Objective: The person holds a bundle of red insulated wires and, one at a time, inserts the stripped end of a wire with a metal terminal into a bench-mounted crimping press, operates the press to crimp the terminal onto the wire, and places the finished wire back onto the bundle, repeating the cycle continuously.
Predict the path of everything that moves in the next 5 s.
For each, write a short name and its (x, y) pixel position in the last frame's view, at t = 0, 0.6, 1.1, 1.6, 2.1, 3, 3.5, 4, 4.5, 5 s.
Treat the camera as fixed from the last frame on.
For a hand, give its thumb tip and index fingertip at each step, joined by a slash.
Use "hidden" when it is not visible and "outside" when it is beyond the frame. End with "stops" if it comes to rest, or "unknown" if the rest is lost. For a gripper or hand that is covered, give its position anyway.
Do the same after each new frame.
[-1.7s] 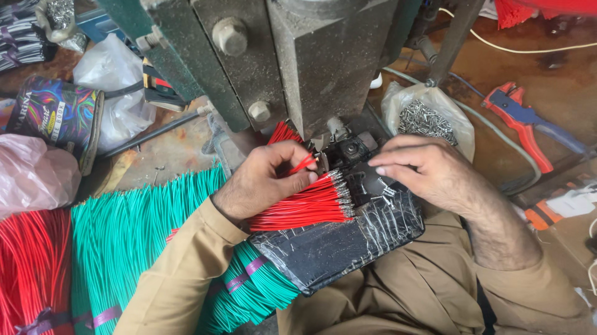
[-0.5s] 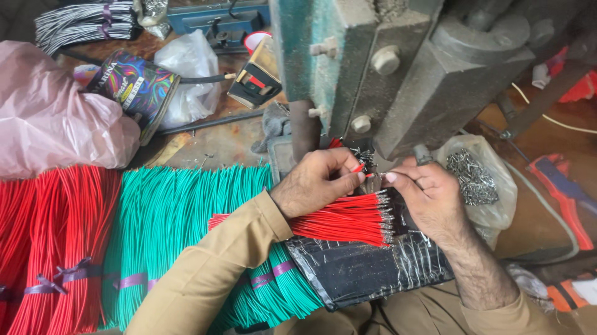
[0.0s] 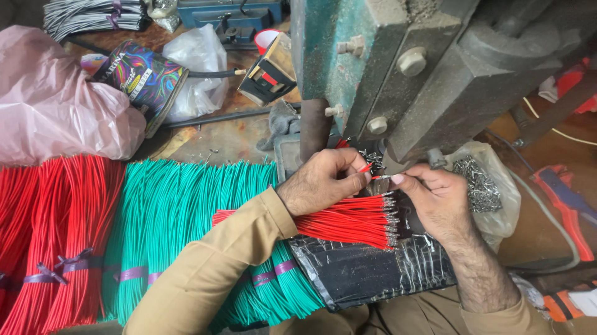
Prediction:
left hand: (365, 180)/(363, 181) (370, 181)/(364, 183) (373, 176)/(365, 185) (372, 182)/(363, 189) (371, 194)/(368, 186) (368, 184)/(365, 184) (366, 186)/(362, 185) (362, 190)/(365, 182) (366, 184)/(367, 180) (367, 182)/(367, 176)
right hand: (396, 180)/(393, 179) (396, 182)/(394, 183) (403, 178)/(401, 174) (400, 180)/(401, 178) (414, 217)/(414, 208) (394, 183)/(392, 181) (395, 184)/(393, 181) (445, 228)/(433, 215) (434, 224)/(430, 211) (424, 187)/(421, 178)

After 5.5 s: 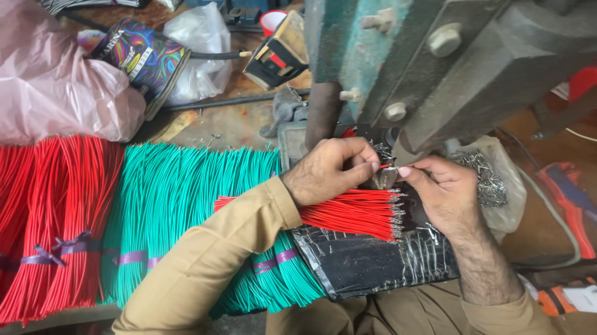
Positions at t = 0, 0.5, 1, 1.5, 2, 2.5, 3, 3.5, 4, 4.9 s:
bundle of red wires: (334, 207) (338, 206) (337, 212) (336, 222) (323, 222) (329, 237) (346, 240) (336, 244) (341, 265) (329, 265)
small metal terminal: (394, 167) (396, 178) (399, 188) hidden hidden hidden hidden hidden hidden hidden
left hand: (373, 170)/(371, 169) (375, 173)/(373, 173) (370, 192)/(371, 186) (357, 237)/(361, 229) (324, 191)/(317, 168) (336, 213)/(327, 175) (338, 217)/(330, 188) (346, 238)/(337, 212) (388, 265)/(378, 228) (399, 265)/(396, 245)
right hand: (403, 171)/(401, 168) (405, 173)/(403, 171) (413, 197)/(409, 184) (386, 239)/(393, 214) (389, 258)/(395, 235) (411, 291)/(417, 274) (418, 296)/(426, 277) (435, 322)/(448, 266) (401, 277)/(415, 205) (365, 255)/(373, 208)

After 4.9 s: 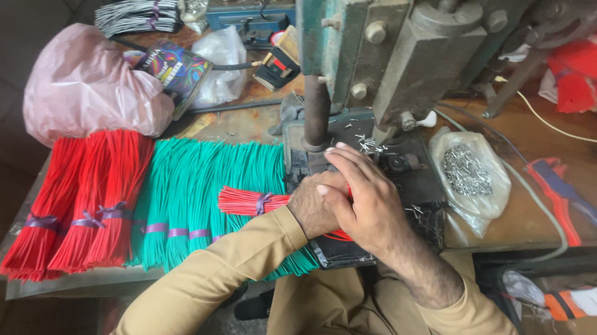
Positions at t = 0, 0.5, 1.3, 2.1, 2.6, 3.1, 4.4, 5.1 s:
bundle of red wires: (303, 203) (320, 191) (322, 176) stops
small metal terminal: hidden hidden (409, 185) (371, 144) (373, 146) (371, 149) hidden hidden
left hand: (361, 210)/(360, 196) (368, 165)/(365, 170) (365, 145)/(361, 148) (358, 147)/(359, 146) stops
right hand: (326, 188)/(330, 151) (433, 213)/(426, 196) (418, 189)/(417, 181) (382, 147)/(379, 145) (380, 149)/(379, 147) (384, 155)/(380, 150) (380, 150)/(378, 150) (406, 193)/(402, 184)

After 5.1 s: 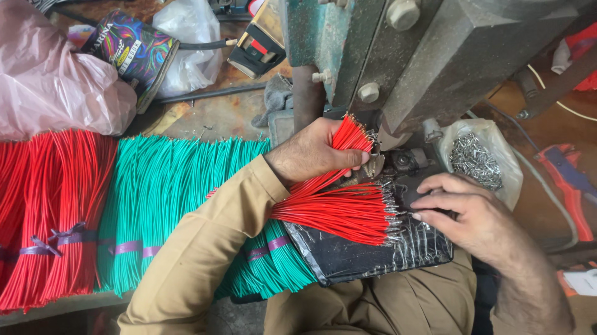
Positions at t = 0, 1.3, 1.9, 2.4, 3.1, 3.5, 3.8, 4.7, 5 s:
left hand: (367, 159)/(367, 158) (368, 156)/(367, 155) (368, 159)/(366, 156) (365, 154)/(362, 157) (368, 163)/(363, 164) (367, 162)/(365, 160) (366, 161)/(365, 159) (363, 157)/(361, 158) (366, 174)/(362, 167)
right hand: (421, 210)/(416, 200) (390, 157)/(386, 156) (424, 210)/(423, 204) (394, 156)/(391, 154) (407, 181)/(401, 173) (430, 221)/(425, 214) (410, 170)/(407, 163) (388, 164)/(384, 158) (455, 157)/(452, 149)

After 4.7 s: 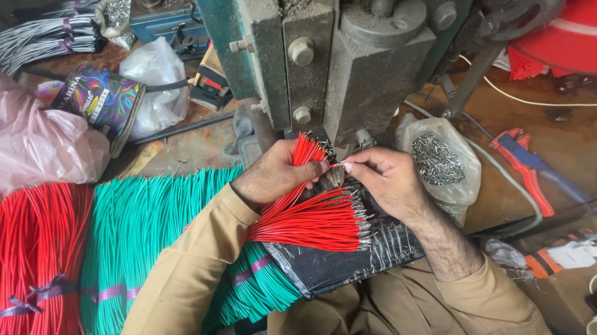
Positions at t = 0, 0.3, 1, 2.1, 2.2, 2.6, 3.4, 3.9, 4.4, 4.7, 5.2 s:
small metal terminal: hidden hidden hidden hidden hidden hidden hidden hidden hidden (388, 171) (338, 162)
left hand: (325, 168)/(324, 169) (330, 183)/(326, 177) (326, 174)/(327, 174) (326, 170)/(324, 168) (324, 171)/(322, 169) (325, 172)/(323, 170) (324, 167)/(325, 168) (326, 169)/(323, 171) (323, 170)/(327, 169) (325, 173)/(326, 168) (322, 166)/(322, 168)
right hand: (351, 170)/(347, 165) (413, 155)/(409, 148) (435, 156)/(429, 148) (387, 191)/(384, 186) (390, 199)/(386, 195) (393, 187)/(393, 179) (350, 165)/(347, 162) (350, 168)/(348, 164) (390, 188)/(383, 181) (393, 176)/(384, 167) (351, 163)/(349, 161)

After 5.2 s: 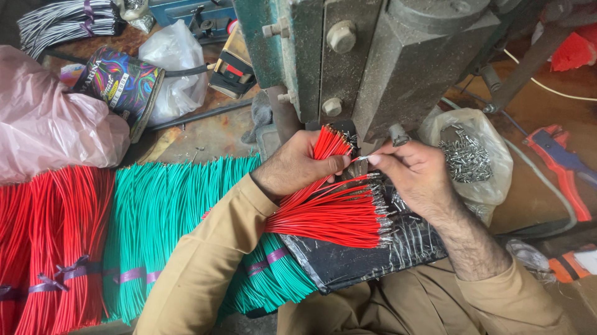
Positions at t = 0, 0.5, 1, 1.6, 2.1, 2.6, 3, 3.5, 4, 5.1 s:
right hand: (376, 159)/(374, 157) (375, 163)/(372, 158) (410, 190)/(414, 183) (387, 163)/(381, 156) (374, 161)/(370, 157) (402, 187)/(398, 177) (406, 180)/(405, 175) (374, 161)/(371, 158) (377, 170)/(374, 163) (376, 160)/(374, 157)

